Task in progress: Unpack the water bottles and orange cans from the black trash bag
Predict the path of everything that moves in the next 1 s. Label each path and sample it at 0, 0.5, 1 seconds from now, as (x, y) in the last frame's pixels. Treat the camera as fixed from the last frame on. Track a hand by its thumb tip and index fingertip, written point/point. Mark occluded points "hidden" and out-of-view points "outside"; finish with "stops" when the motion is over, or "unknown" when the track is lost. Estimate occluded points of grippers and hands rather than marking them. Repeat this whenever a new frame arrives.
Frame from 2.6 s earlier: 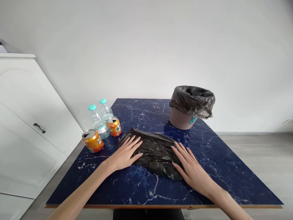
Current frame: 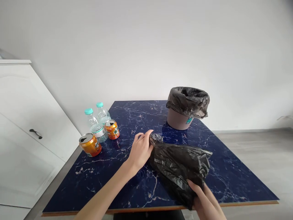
black trash bag: (180, 167) (175, 159) (193, 160)
left hand: (151, 142)/(154, 130) (150, 137)/(148, 131) (145, 140)/(146, 140)
right hand: (189, 183)/(189, 169) (158, 177)/(159, 156) (198, 161)/(201, 149)

